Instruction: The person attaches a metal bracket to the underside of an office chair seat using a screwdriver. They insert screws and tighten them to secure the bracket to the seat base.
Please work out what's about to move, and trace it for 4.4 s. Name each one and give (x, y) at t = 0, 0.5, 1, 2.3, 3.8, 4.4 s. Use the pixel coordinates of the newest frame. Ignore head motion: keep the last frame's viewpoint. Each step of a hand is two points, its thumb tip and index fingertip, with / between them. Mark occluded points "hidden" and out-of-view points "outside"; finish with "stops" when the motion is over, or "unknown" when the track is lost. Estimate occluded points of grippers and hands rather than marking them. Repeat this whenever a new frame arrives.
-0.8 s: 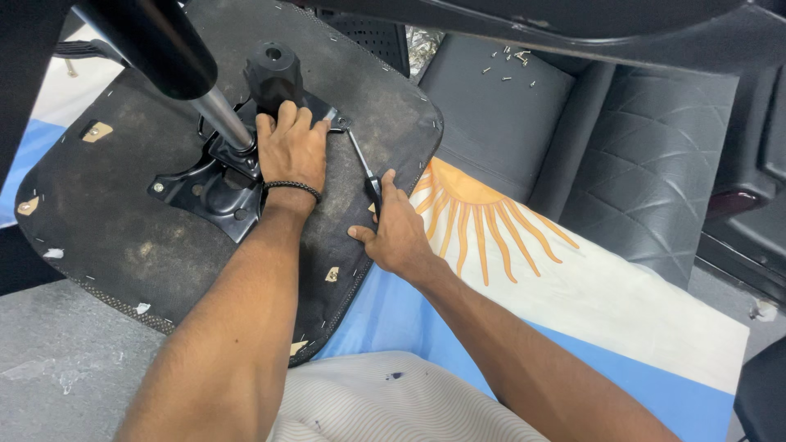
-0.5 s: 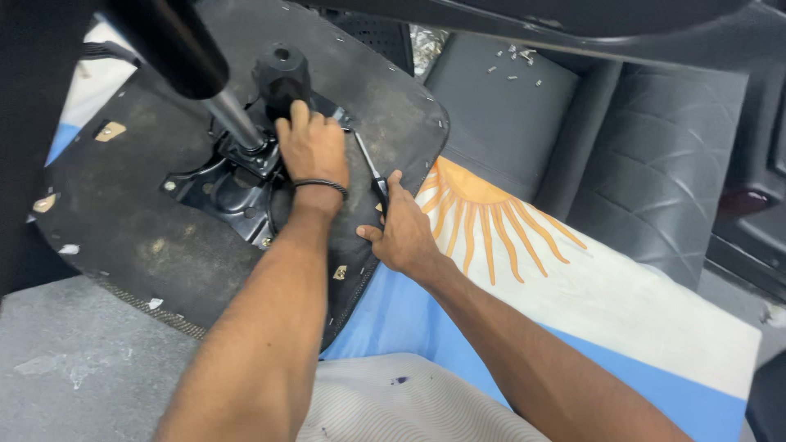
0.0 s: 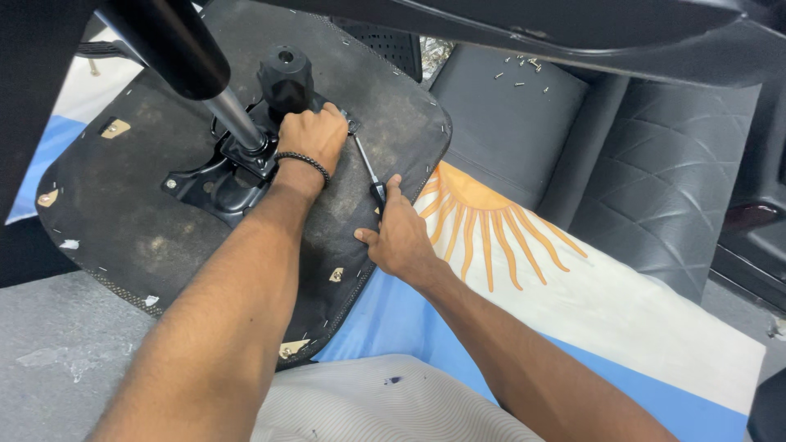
black-handled screwdriver: (375, 183) (374, 188) (374, 190) (391, 186) (389, 121) (376, 101)
small silver screw: hidden hidden (355, 106) (344, 119) (355, 123) (358, 126)
left hand: (325, 134)/(321, 123) (346, 134)/(327, 123) (349, 109)/(361, 97) (342, 118)/(345, 108) (354, 126)/(347, 114) (353, 126)/(350, 115)
right hand: (359, 236)/(403, 180) (359, 237)/(405, 179) (365, 243)/(401, 179) (395, 222)/(411, 202) (397, 128)/(409, 103) (392, 92)/(402, 46)

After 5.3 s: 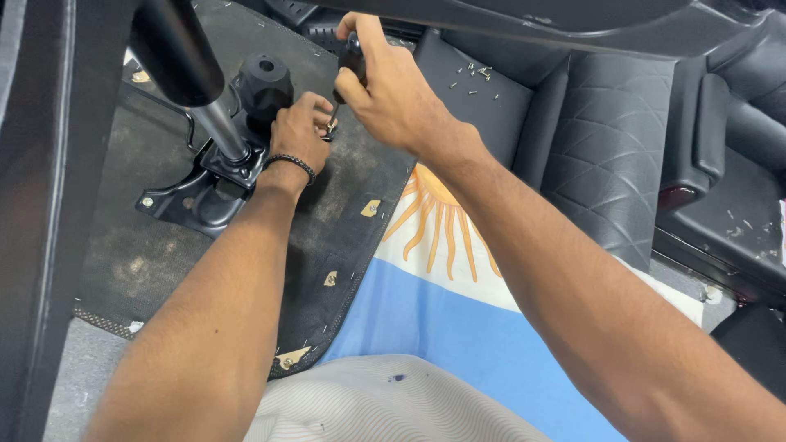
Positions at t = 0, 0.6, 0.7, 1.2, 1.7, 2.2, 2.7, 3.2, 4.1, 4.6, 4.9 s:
black-handled screwdriver: (344, 83) (355, 69) (356, 67) (351, 89) (365, 82) (371, 98) (367, 88) (366, 83) (363, 87) (362, 86) (355, 87)
left hand: (318, 139)/(326, 111) (348, 121)/(343, 119) (350, 112)/(346, 113) (343, 116)/(341, 119) (354, 118)/(352, 124) (360, 125)/(349, 133) (356, 123)/(353, 136) (356, 113)/(356, 126) (349, 115)/(350, 120) (355, 118)/(349, 129) (354, 117)/(354, 130)
right hand: (350, 75)/(351, 38) (331, 72)/(366, 53) (334, 68)/(366, 57) (350, 87)/(343, 43) (344, 90)/(366, 57) (365, 101)/(375, 75) (358, 89)/(355, 48) (346, 77)/(371, 63) (361, 96)/(363, 47) (346, 86)/(363, 68) (364, 84)/(345, 41)

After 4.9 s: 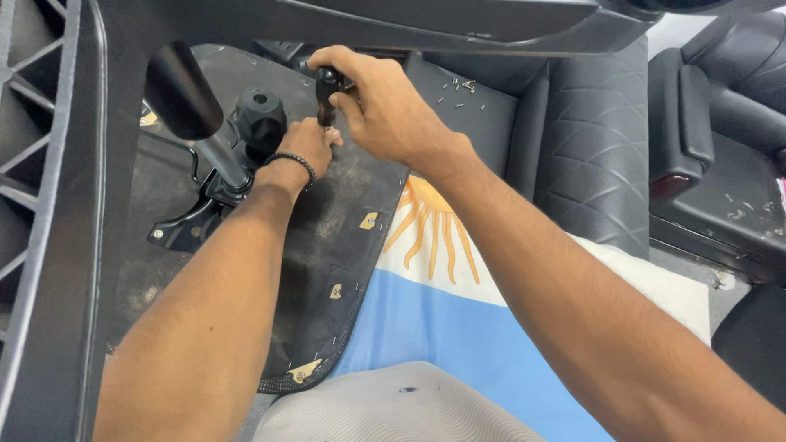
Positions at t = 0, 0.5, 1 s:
left hand: (337, 129)/(338, 142) (340, 119)/(349, 128) (340, 122)/(346, 131)
right hand: (336, 97)/(312, 59) (334, 88)/(332, 39) (328, 85)/(332, 48)

